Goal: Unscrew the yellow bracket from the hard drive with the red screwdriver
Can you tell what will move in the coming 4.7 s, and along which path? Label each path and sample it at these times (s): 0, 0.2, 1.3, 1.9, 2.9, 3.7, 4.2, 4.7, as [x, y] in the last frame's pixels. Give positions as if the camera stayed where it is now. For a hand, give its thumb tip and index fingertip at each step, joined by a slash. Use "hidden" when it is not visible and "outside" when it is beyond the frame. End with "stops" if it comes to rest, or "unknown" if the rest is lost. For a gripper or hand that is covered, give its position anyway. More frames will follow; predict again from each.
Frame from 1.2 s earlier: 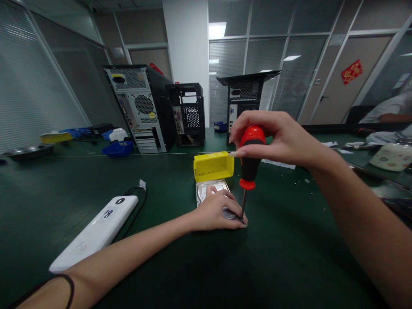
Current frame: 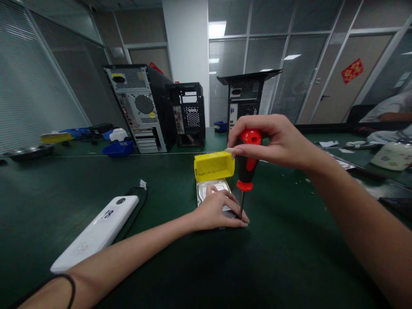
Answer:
right hand: [232, 156]/[232, 152] [235, 151]/[236, 147] [238, 156]/[235, 152] [237, 156]/[235, 152] [237, 157]/[232, 152] [250, 160]/[236, 151] [242, 162]/[235, 147] [250, 149]/[234, 148]

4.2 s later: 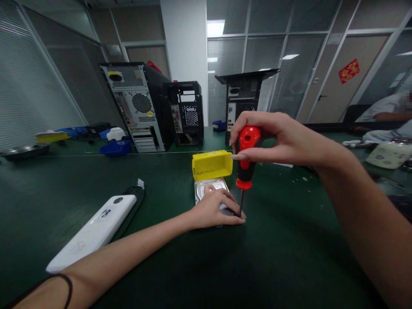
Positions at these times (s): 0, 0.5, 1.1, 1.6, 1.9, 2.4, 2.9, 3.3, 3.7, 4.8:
right hand: [238, 160]/[232, 146] [247, 147]/[231, 147] [232, 154]/[234, 149] [238, 150]/[237, 146] [235, 154]/[236, 150] [236, 155]/[236, 151] [234, 154]/[237, 151] [235, 154]/[236, 152] [235, 155]/[236, 151] [239, 155]/[228, 146]

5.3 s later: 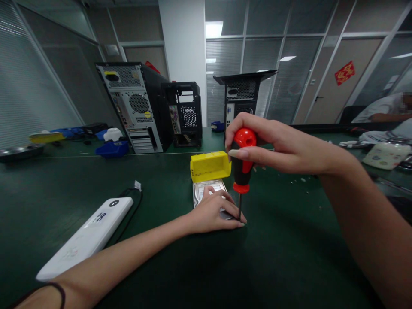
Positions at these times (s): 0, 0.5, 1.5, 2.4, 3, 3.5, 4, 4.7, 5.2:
right hand: [237, 158]/[224, 147] [235, 164]/[224, 150] [238, 160]/[227, 147] [243, 159]/[230, 147] [241, 159]/[229, 146] [240, 158]/[229, 146] [235, 162]/[228, 149] [233, 165]/[233, 152] [241, 141]/[230, 151]

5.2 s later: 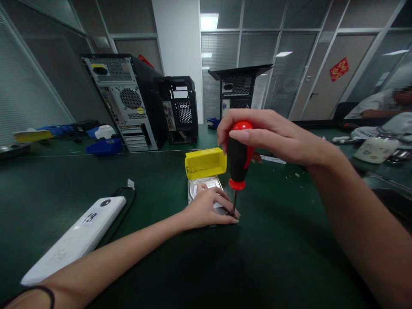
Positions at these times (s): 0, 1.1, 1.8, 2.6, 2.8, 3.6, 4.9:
right hand: [232, 136]/[222, 147] [225, 150]/[224, 145] [227, 146]/[226, 143] [227, 150]/[225, 146] [226, 151]/[224, 147] stops

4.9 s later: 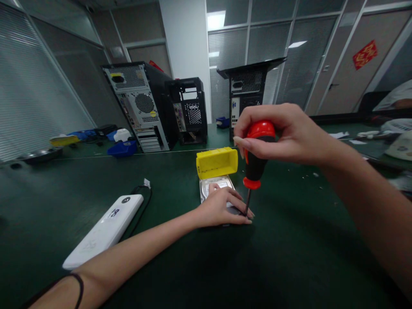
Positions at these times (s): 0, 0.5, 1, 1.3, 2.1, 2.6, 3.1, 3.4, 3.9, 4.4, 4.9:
red and black screwdriver: [255, 167] [255, 167] [256, 167] [256, 168] [256, 166] [256, 170] [247, 168] [252, 169] [250, 168] [253, 168] [247, 167]
right hand: [238, 148]/[239, 145] [239, 149]/[238, 145] [240, 150]/[236, 146] [239, 150]/[238, 148] [255, 141]/[241, 145] [235, 154]/[250, 146] [239, 141]/[228, 145] [247, 149]/[236, 149] [241, 142]/[237, 149] [237, 155]/[244, 149] [234, 142]/[220, 135]

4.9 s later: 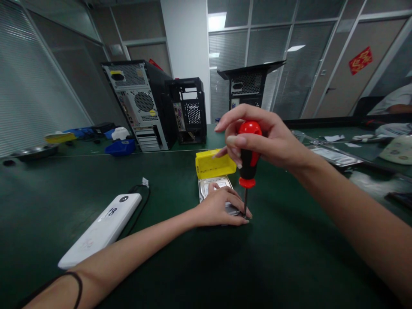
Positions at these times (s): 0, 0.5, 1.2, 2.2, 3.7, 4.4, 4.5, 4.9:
red and black screwdriver: hidden [254, 167] [255, 164] [298, 213] [296, 204] stops
left hand: [249, 224]/[252, 220] [247, 227]/[251, 220] [250, 225]/[252, 218] [230, 238]/[241, 239] [212, 168]/[214, 171] [210, 170]/[210, 173] [210, 170]/[210, 172] [208, 164]/[206, 166]
right hand: [236, 142]/[222, 135] [252, 162]/[238, 144] [249, 162]/[233, 142] [258, 190]/[261, 190] [254, 188]/[248, 190] [245, 207]/[238, 209] [248, 212]/[239, 213] [251, 221]/[240, 216]

